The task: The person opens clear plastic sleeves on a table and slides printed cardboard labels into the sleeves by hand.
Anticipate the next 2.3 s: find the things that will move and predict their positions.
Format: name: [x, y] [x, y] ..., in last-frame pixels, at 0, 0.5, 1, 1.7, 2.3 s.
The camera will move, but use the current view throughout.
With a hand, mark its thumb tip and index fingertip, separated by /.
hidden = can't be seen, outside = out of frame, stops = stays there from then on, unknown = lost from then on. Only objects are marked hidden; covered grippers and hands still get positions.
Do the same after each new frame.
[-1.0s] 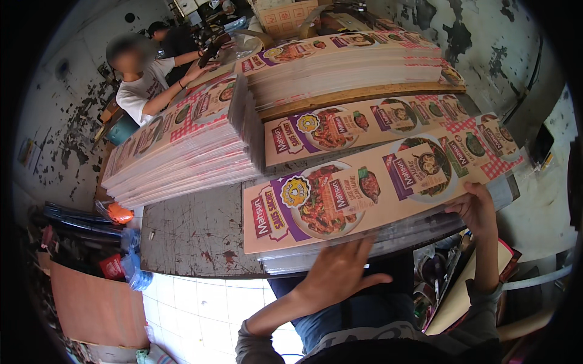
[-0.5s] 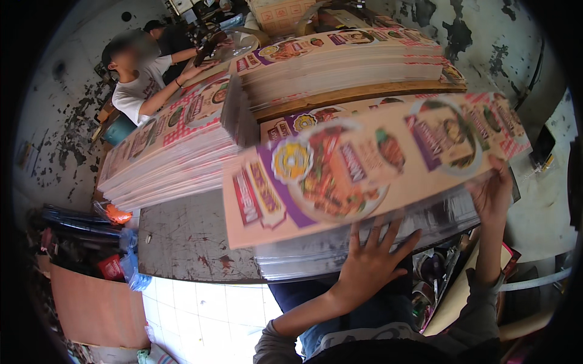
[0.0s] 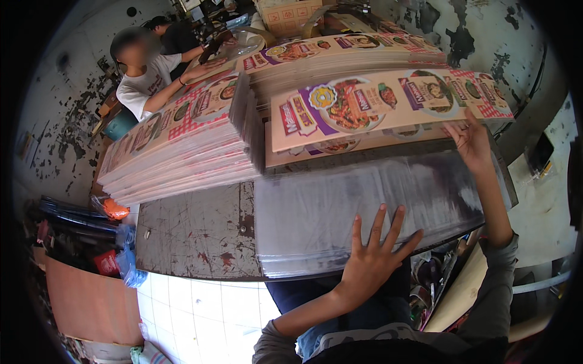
printed cardboard label in clear sleeve: [394, 103] [367, 125] [366, 127] [364, 126] [386, 115]
thin stack of sleeved printed labels: [364, 140] [364, 140] [366, 132] [364, 131] [383, 113]
left hand: [398, 266]/[420, 230] [395, 278]/[413, 227] [319, 171]/[308, 148] [307, 161]/[298, 151] [281, 145]/[258, 115]
right hand: [466, 111]/[453, 106] [444, 107]/[438, 115] [441, 103]/[445, 102] [451, 86]/[454, 101] [499, 91]/[490, 97]

